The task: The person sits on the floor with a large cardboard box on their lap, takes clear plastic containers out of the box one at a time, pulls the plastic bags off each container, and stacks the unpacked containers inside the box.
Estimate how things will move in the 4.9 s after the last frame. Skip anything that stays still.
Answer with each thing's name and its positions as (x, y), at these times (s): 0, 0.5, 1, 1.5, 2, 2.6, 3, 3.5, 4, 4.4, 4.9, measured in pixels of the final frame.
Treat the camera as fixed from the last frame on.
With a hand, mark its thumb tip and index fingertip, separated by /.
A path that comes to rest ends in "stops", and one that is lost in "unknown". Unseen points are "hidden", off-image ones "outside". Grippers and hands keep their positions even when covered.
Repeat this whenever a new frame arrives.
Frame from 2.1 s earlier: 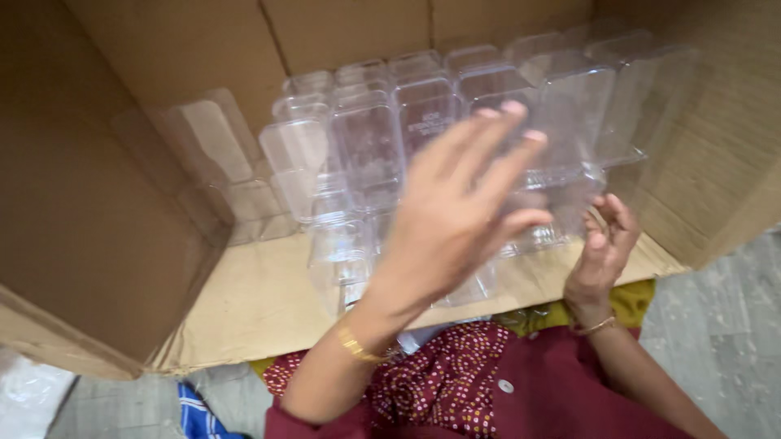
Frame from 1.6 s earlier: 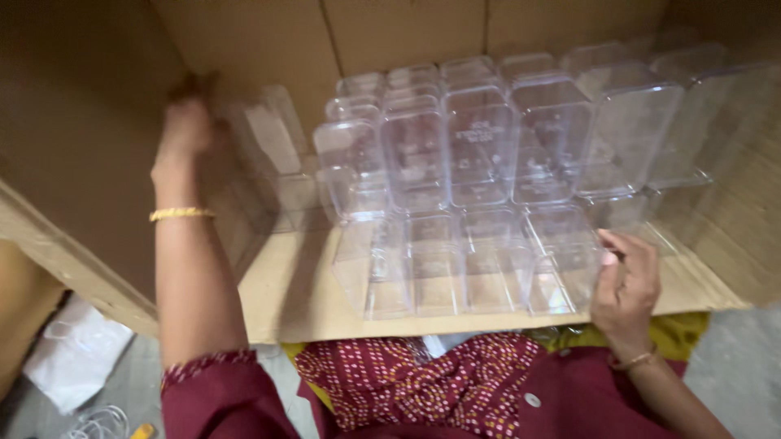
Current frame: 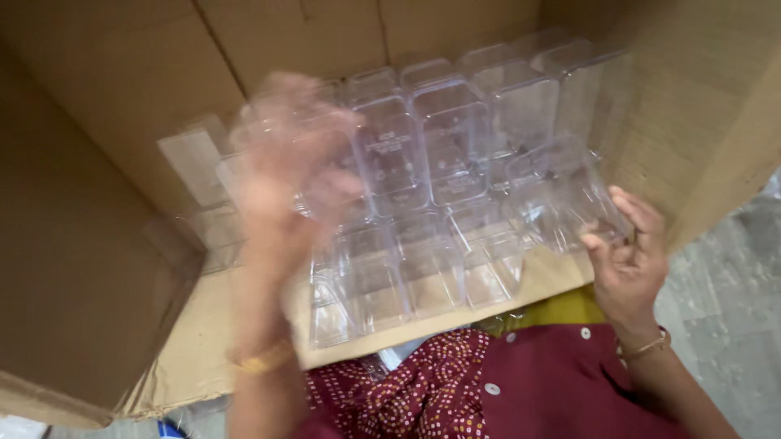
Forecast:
clear plastic container: (567, 198) (549, 237) stops
clear plastic container: (198, 161) (183, 165) (580, 246) (617, 216) (606, 208) stops
clear plastic container: (171, 244) (171, 244) (171, 244) (182, 256) (145, 245) (367, 201) stops
clear plastic container: (220, 234) (220, 234) (220, 234) (220, 234) (220, 234) (235, 228) (241, 226) (432, 158) (440, 185) stops
clear plastic container: hidden hidden hidden hidden hidden hidden hidden hidden hidden (260, 211) (571, 113)
left hand: (348, 182)/(344, 133) (174, 149)/(140, 108) (458, 291)/(465, 256) (152, 236)/(114, 228) (145, 237)/(98, 216) (284, 196)/(253, 154) (241, 225)/(215, 200) (409, 215)/(339, 126) (166, 150)/(156, 129) (257, 215)/(231, 197) (474, 188)/(466, 116)
right hand: (587, 233)/(617, 199) (608, 232)/(606, 220) (536, 292)/(658, 224) (617, 248)/(640, 217) (658, 214)/(657, 198) (618, 213)/(636, 186) (619, 220)/(645, 187) (618, 222)/(649, 189) (610, 221)/(643, 186) (614, 212)/(645, 183) (613, 216)/(638, 180)

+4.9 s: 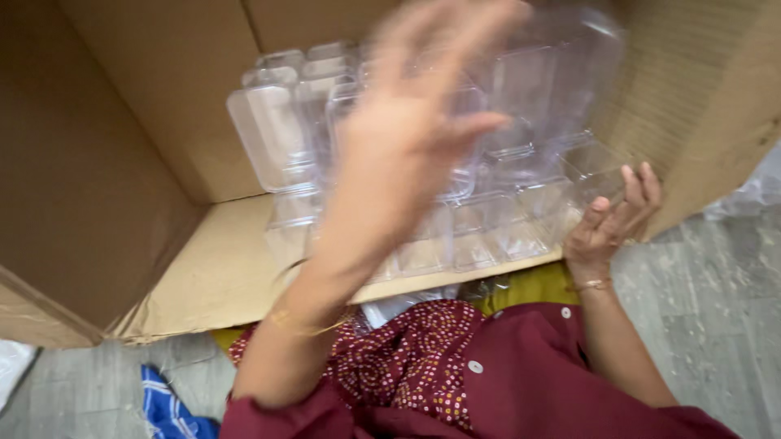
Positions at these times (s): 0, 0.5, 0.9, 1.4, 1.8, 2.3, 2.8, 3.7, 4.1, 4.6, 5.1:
clear plastic container: (564, 79) (504, 109) stops
packet of plastic bags: (409, 305) (409, 305) (409, 305) (409, 305) (408, 320) (491, 419) (402, 259) (398, 264) (396, 266) (389, 262) (322, 311)
bunch of thin plastic bags: hidden hidden hidden hidden hidden hidden hidden hidden hidden (437, 215) (528, 156)
left hand: (466, 137)/(462, 53) (304, 161)/(280, 126) (283, 221)/(258, 187) (255, 217)/(261, 185) (245, 228)/(231, 195) (406, 282)/(440, 241) (344, 261)/(341, 232) (352, 267)/(351, 244) (353, 268)/(352, 244) (346, 270)/(344, 243) (264, 309)/(258, 282)
right hand: (600, 200)/(627, 168) (593, 181)/(616, 159) (571, 177)/(616, 149) (481, 265)/(488, 254) (475, 316)/(473, 308) (645, 422)/(648, 402) (550, 191)/(540, 171) (461, 224)/(437, 207) (453, 227)/(438, 215) (480, 215)/(476, 203) (671, 107)/(683, 102)

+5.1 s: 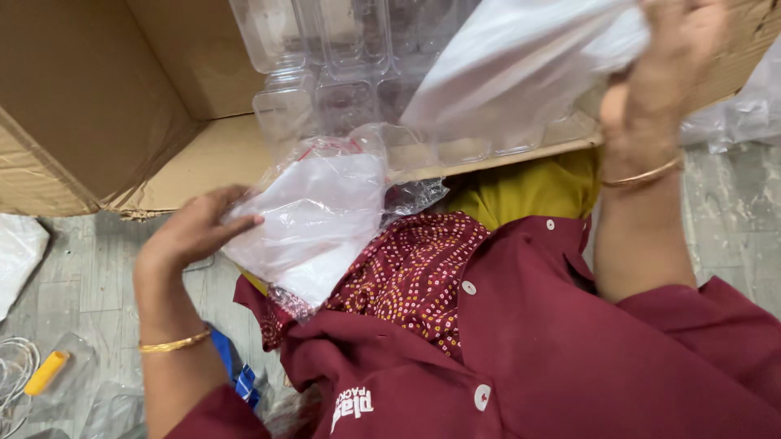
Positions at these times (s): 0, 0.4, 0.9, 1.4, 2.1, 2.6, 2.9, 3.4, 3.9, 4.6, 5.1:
clear plastic container: (503, 12) (503, 12) (503, 12) (503, 12) (503, 12) (503, 12) (503, 12) (503, 12) (484, 7) (514, 116) (708, 146)
packet of plastic bags: (315, 219) (293, 234) stops
bunch of thin plastic bags: (525, 61) (459, 49) (406, 147) (405, 153) (417, 158) (425, 165) (445, 172) (417, 156) (392, 149) (441, 202) (467, 164)
clear plastic bag: hidden hidden hidden hidden hidden hidden (511, 70) (544, 16) (511, 41) (533, 116) (707, 139)
left hand: (259, 217)/(255, 194) (331, 79)/(380, 97) (398, 98)/(402, 99) (393, 67)/(399, 63) (419, 56)/(418, 52) (424, 71)/(431, 81) (403, 40)/(420, 67) (413, 23)/(400, 45) outside (465, 61)/(463, 59) (484, 46)/(469, 23)
right hand: outside (490, 130)/(506, 121) (442, 97)/(441, 45) (418, 69)/(422, 69) (453, 58)/(447, 47) (464, 31)/(453, 26) (467, 17)/(455, 31) outside unknown

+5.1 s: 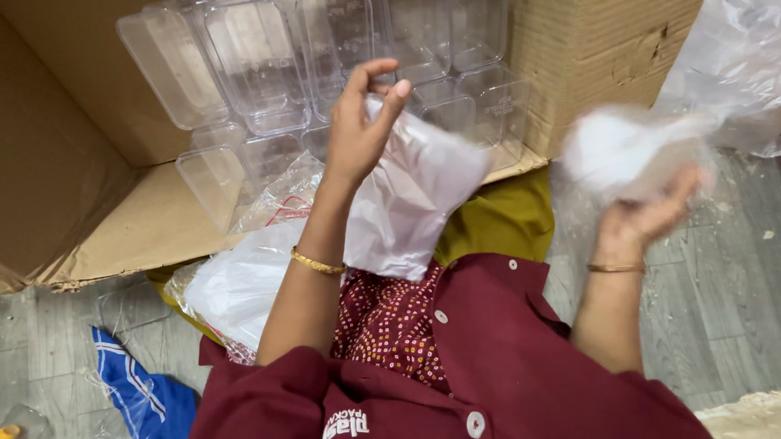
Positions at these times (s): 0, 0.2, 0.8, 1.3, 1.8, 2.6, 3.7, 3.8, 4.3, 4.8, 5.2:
clear plastic container: (338, 51) (338, 51) (338, 51) (338, 51) (338, 51) (446, 176) (646, 188) (644, 178) (655, 156) stops
clear plastic container: (635, 156) (634, 193) (609, 183) stops
bunch of thin plastic bags: (409, 195) (406, 195) (407, 210) (418, 206) (394, 210) (401, 207) (449, 194) (453, 193) (456, 196) stops
clear plastic bag: (628, 152) (634, 193) (609, 192) stops
clear plastic bag: hidden hidden hidden hidden (419, 164) (448, 167) (646, 188) (644, 177) (654, 162) stops
left hand: (409, 85)/(395, 62) (408, 103)/(399, 87) (427, 125)/(430, 118) (423, 132)/(417, 138) (358, 103)/(364, 122) (399, 89)/(412, 78) (420, 103)/(437, 113) (427, 103)/(446, 116) (455, 127)/(446, 98) (451, 130)/(446, 152) (452, 129)/(448, 158)
right hand: (687, 180)/(667, 158) (685, 224)/(664, 216) (446, 157)/(452, 120) (455, 142)/(450, 137) (493, 122)/(473, 118) (505, 81)/(504, 72) (695, 219)/(680, 207) (660, 204)/(662, 198) (471, 148)/(466, 140) (486, 122)/(482, 119) (478, 132)/(470, 136)

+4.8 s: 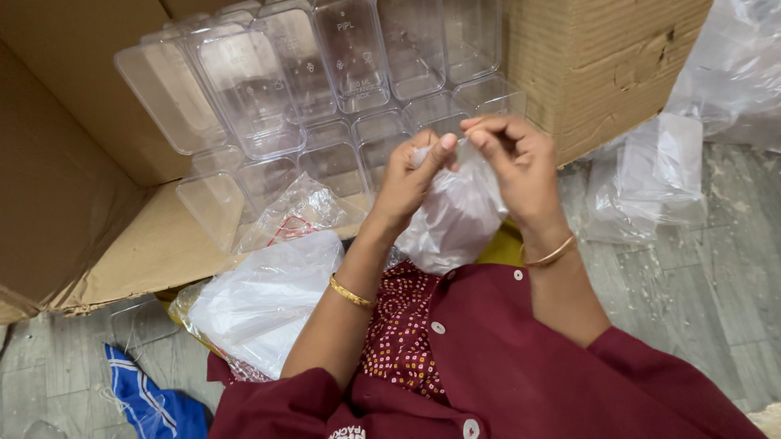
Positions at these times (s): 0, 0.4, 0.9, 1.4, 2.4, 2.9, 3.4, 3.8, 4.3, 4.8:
clear plastic container: (494, 104) (494, 104) hidden hidden (534, 211) hidden hidden hidden hidden hidden
bunch of thin plastic bags: (451, 210) (455, 213) (434, 223) (458, 230) (402, 239) (386, 245) (387, 244) (386, 248) (388, 274) (408, 258)
clear plastic bag: hidden hidden (525, 204) (531, 212) (542, 195) hidden hidden hidden hidden hidden
clear plastic bag: hidden hidden hidden hidden hidden hidden hidden hidden (426, 215) (472, 192)
left hand: (449, 141)/(445, 163) (451, 140)/(448, 169) (466, 122)/(449, 128) (497, 130)/(501, 103) (418, 129)/(420, 127) (371, 139)/(376, 161) (373, 137)/(394, 155) (391, 159)/(385, 161) (391, 149)/(400, 173) (416, 153)/(415, 116)
right hand: (485, 133)/(481, 130) (476, 144)/(469, 147) (551, 99)/(546, 89) (570, 144)/(567, 131) (628, 162)/(602, 148) (744, 127)/(740, 125) (418, 166)/(413, 139) (415, 167)/(410, 159) (462, 159)/(457, 172) (490, 111)/(470, 93)

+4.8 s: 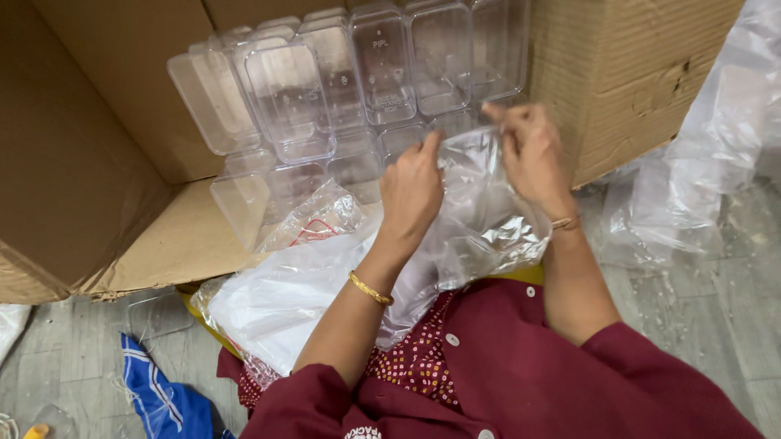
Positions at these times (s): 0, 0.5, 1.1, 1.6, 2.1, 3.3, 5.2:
clear plastic container: (459, 124) (551, 185) (601, 218) hidden hidden hidden hidden
bunch of thin plastic bags: (421, 268) (433, 281) (442, 271) (422, 257) (410, 265) (393, 276) (347, 268)
clear plastic bag: (488, 207) (522, 277) (596, 221) hidden hidden hidden hidden
left hand: (435, 166)/(436, 130) (471, 181)/(479, 178) (472, 172)/(471, 176) (416, 148)/(432, 168) (418, 167)/(424, 168) (387, 176)/(392, 139) (307, 187)/(321, 180)
right hand: (510, 130)/(491, 112) (541, 189)/(536, 182) (681, 199)/(660, 190) (748, 92)/(760, 86) (440, 184)/(435, 176) (452, 179)/(445, 140) (757, 27)/outside

